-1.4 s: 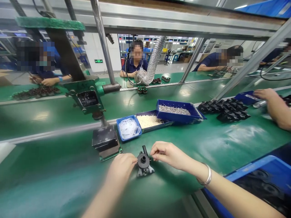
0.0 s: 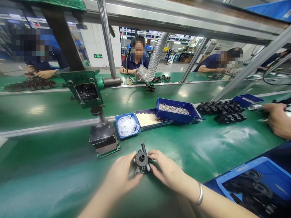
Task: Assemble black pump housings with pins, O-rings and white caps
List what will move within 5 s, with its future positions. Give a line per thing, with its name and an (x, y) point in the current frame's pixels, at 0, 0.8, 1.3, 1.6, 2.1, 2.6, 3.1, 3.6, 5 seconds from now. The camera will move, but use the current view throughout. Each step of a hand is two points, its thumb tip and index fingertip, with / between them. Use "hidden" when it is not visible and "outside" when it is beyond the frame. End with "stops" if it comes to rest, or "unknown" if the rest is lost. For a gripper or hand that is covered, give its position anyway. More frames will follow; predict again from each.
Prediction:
black pump assembly with spout: (142, 161) (141, 157) (139, 159) (140, 160) (141, 161) (143, 163) (142, 169) (143, 168) (142, 166)
left hand: (126, 173)/(126, 156) (129, 178)/(127, 153) (130, 174)/(130, 157) (130, 174)/(132, 158) (132, 177)/(131, 159) (129, 172)/(132, 158) (132, 174)/(131, 159) (129, 175)/(133, 162) (130, 172)/(136, 163)
right hand: (142, 167)/(136, 160) (130, 172)/(128, 151) (130, 166)/(127, 154) (128, 170)/(127, 153) (137, 158)/(134, 149) (143, 150)/(139, 142) (153, 107)/(156, 109) (155, 103)/(157, 106) (151, 108)/(154, 110)

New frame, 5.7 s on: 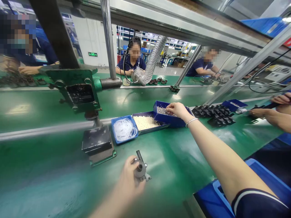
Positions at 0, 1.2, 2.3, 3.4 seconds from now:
left hand: (126, 179)/(127, 165) (127, 184)/(127, 166) stops
right hand: (153, 110)/(155, 111) (136, 184)/(127, 183) (139, 188)/(130, 184) (140, 192)/(127, 185)

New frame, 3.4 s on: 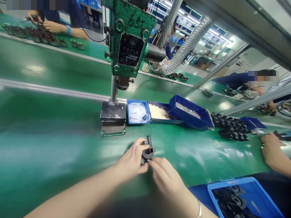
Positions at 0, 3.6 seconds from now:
left hand: (132, 164)/(137, 148) outside/(53, 201)

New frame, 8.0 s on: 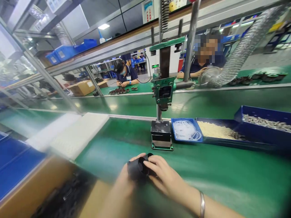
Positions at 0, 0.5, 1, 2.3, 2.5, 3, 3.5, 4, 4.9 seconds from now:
black pump housing: (137, 169) (142, 163) (145, 166) (153, 154) (153, 155) (144, 157) (107, 146) (104, 144) (104, 145)
black pump housing: (149, 159) (150, 154) (155, 156) hidden hidden hidden hidden hidden hidden
left hand: (127, 164)/(130, 157) (131, 159)/(130, 153) (134, 157)/(138, 152) (132, 170)/(129, 155) (135, 175)/(135, 160) (138, 172)/(135, 162) (91, 155)/(93, 150) (81, 150)/(90, 142) (95, 156)/(91, 141)
right hand: (141, 177)/(133, 164) (143, 175)/(138, 162) (140, 177)/(138, 170) (147, 159)/(141, 155) (146, 162)/(141, 157) (142, 172)/(136, 163) (141, 165)/(140, 168) (139, 166)/(138, 171) (139, 167)/(138, 173)

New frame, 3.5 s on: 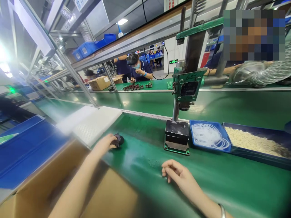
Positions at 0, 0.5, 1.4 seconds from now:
left hand: (103, 147)/(105, 143) (94, 141)/(102, 135) (106, 149)/(104, 135)

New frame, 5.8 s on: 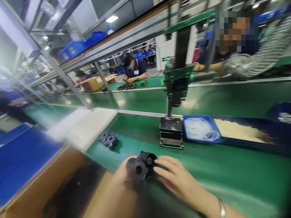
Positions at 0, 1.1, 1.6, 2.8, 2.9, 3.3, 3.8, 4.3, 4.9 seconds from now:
black pump housing: (137, 170) (155, 162) (142, 157) (129, 150) (128, 148) (123, 145) (126, 145) stops
black pump housing: (149, 162) (167, 154) (168, 158) (167, 159) (167, 158) (167, 161) (167, 166) (176, 159) (170, 169)
left hand: (126, 159)/(128, 161) (135, 176)/(135, 149) (133, 163)/(126, 146) (118, 158)/(117, 150) (116, 157)/(115, 150) (112, 152)/(113, 143) (156, 171)/(151, 150) (152, 175)/(144, 151) (153, 172)/(152, 154)
right hand: (152, 178)/(143, 169) (155, 168)/(143, 157) (155, 166)/(148, 155) (152, 166)/(153, 147) (152, 167)/(152, 148) (151, 167)/(153, 149) (158, 154)/(144, 165) (157, 161)/(156, 145) (151, 177)/(153, 147)

